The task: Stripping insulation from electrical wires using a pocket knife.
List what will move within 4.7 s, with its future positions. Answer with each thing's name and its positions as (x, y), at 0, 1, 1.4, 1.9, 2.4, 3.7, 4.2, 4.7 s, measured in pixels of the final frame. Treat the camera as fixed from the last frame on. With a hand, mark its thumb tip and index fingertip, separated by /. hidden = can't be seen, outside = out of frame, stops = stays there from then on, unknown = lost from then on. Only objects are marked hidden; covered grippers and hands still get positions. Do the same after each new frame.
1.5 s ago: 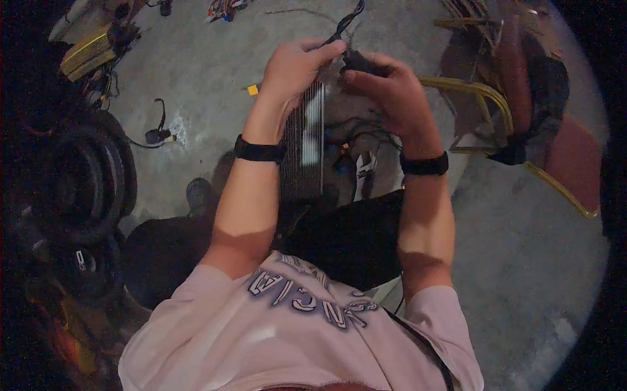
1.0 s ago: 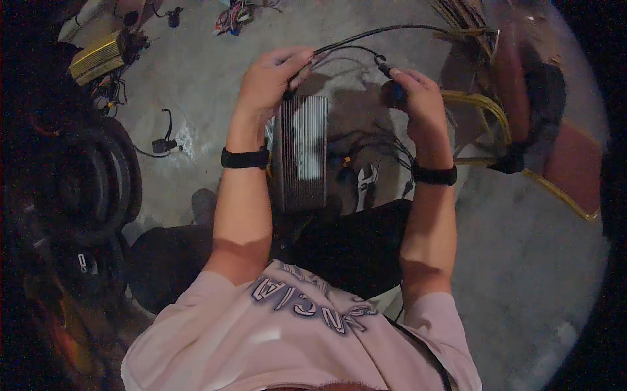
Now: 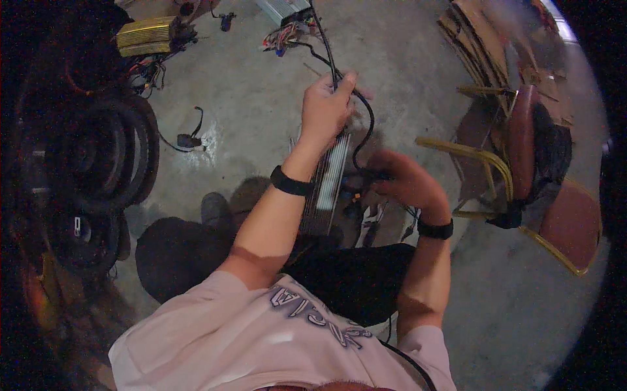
black cable with yellow connector: (336, 86) (380, 129) (383, 146) (367, 111) (369, 111) (417, 140) (393, 147) (370, 153)
black cable with blue connector: (370, 112) (442, 138) (460, 145) (445, 128) (434, 125) (451, 172) (404, 187) (404, 187)
left hand: (352, 73)/(356, 81) (387, 139)/(390, 138) (382, 157)/(378, 165) (392, 115)/(391, 111) (390, 112)/(393, 114) (445, 137)/(442, 141) (432, 132)/(433, 128) (389, 118)/(397, 117)
right hand: (373, 187)/(368, 163) (459, 125)/(445, 121) (477, 124)/(466, 124) (428, 111)/(420, 123) (415, 113)/(413, 119) (447, 174)/(445, 180) (365, 191)/(365, 188) (351, 202)/(356, 196)

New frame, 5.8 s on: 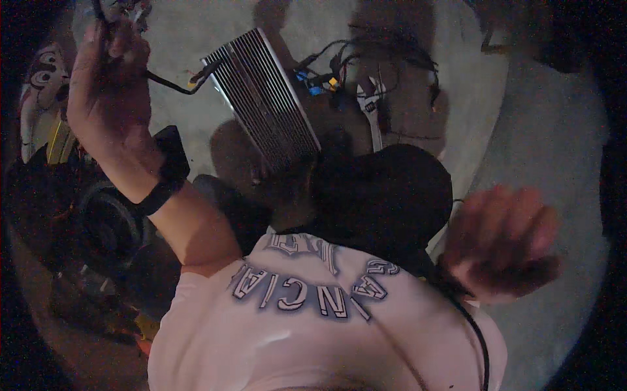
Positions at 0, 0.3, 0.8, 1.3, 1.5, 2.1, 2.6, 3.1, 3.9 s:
black cable with yellow connector: (145, 72) (132, 81) (125, 122) hidden hidden hidden hidden hidden hidden
pocket knife with black handle: hidden (431, 255) (368, 270) (380, 281) (399, 324) (450, 305) (490, 257) (597, 229) hidden
left hand: (91, 43)/(107, 20) (81, 63)/(89, 38) (103, 92)/(117, 86) unknown
right hand: (556, 257)/(547, 200) (430, 281)/(414, 233) (349, 280)/(342, 267) (367, 285)/(355, 280) (385, 333)/(373, 323) (446, 308)/(442, 309) (484, 265)/(478, 257) (601, 232)/(589, 220) unknown

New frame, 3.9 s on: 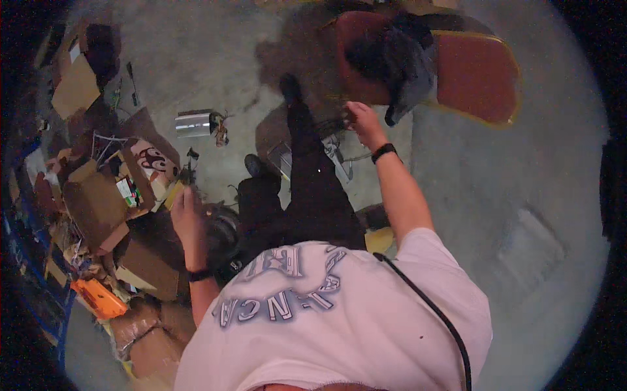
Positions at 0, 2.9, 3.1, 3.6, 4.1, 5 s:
black cable with yellow connector: (190, 188) (179, 179) (192, 212) (268, 232) (339, 280) (324, 289)
pocket knife with black handle: (350, 110) (422, 200) (413, 219) (391, 240) (411, 252) (411, 248)
left hand: (192, 191)/(197, 191) (182, 164)/(189, 162) (193, 202)/(195, 196) (271, 221)/(272, 215) (344, 273)/(343, 266) (321, 284)/(324, 279)
right hand: (351, 102)/(346, 107) (416, 197)/(419, 193) (410, 223)/(409, 219) (389, 242)/(390, 236) (409, 255)/(409, 253) (410, 250)/(405, 251)

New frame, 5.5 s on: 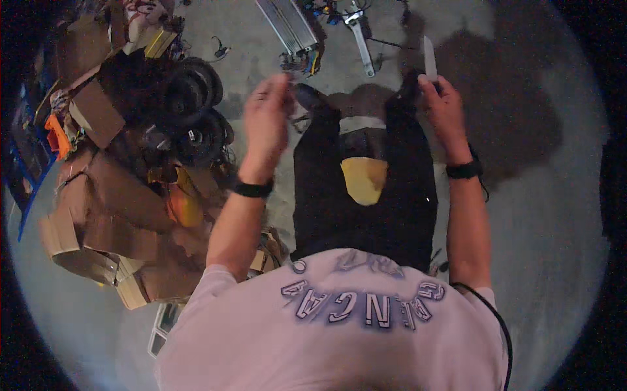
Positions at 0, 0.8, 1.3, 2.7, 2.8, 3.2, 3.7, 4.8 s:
black cable with yellow connector: (287, 103) (353, 86) (355, 92) (333, 111) (327, 109) (330, 102) (337, 91) (348, 88)
pocket knife with black handle: (433, 78) (402, 38) hidden (386, 60) (379, 61) (371, 79) (383, 73) (366, 75)
left hand: (279, 77)/(291, 80) (371, 75)/(372, 76) (373, 85)/(372, 83) (334, 99)/(346, 96) (330, 99)/(341, 96) (330, 93)/(342, 87) (336, 81)/(347, 76) (350, 75)/(357, 73)
right hand: (423, 79)/(420, 86) (394, 40)/(398, 51) (416, 38)/(418, 35) (389, 66)/(385, 62) (382, 70)/(380, 65) (369, 89)/(372, 79) (379, 80)/(383, 73) (368, 83)/(376, 79)

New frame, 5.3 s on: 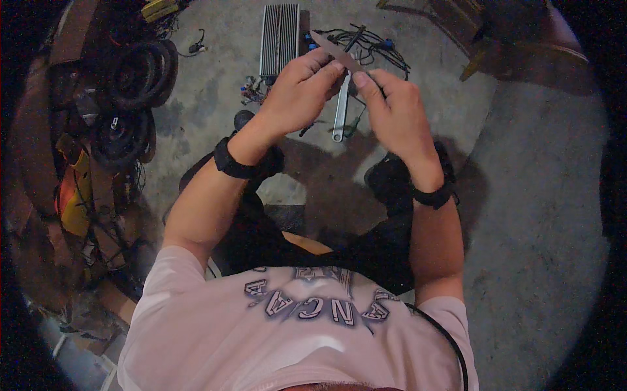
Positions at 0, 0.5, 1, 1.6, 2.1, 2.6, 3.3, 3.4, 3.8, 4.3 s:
pocket knife with black handle: (360, 70) (364, 69) (371, 72) (374, 78) (373, 78) (374, 78) (377, 78) (378, 78) (379, 77) (374, 79)
left hand: (342, 64)/(349, 70) (350, 62)/(352, 68) (355, 63)/(353, 68) (359, 73)/(352, 79) (360, 77)/(356, 79) (363, 78)/(358, 74) (368, 81)/(361, 74) (369, 80)/(362, 73) (372, 78)/(360, 72) (356, 77)/(352, 80)
right hand: (361, 77)/(371, 90) (368, 76)/(376, 92) (376, 80)/(386, 98) (378, 86)/(389, 105) (377, 89)/(389, 109) (378, 91)/(389, 109) (381, 93)/(392, 111) (381, 92)/(392, 110) (384, 93)/(393, 109) (375, 94)/(387, 109)

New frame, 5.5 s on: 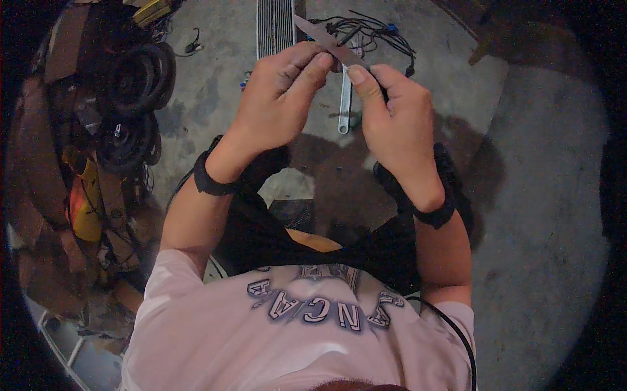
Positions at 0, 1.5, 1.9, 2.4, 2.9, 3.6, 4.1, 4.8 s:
black cable with yellow connector: (304, 73) (305, 67) (293, 77) (289, 75) (283, 74) (300, 55) (270, 40) (278, 42)
pocket knife with black handle: (355, 62) (342, 51) (337, 45) (336, 41) (338, 41) (332, 26) outside (320, 24)
left hand: (330, 59)/(331, 67) (316, 42)/(331, 50) (310, 37)/(323, 51) (301, 32)/(314, 49) (297, 32)/(308, 48) (319, 35)/(328, 49) (277, 5)/(293, 18) (296, 28)/(306, 31)
right hand: (356, 71)/(367, 91) (341, 61)/(359, 76) (336, 57)/(356, 71) (335, 51)/(355, 72) (341, 47)/(353, 69) (335, 32)/(348, 52) outside/(357, 15) (318, 29)/(338, 46)

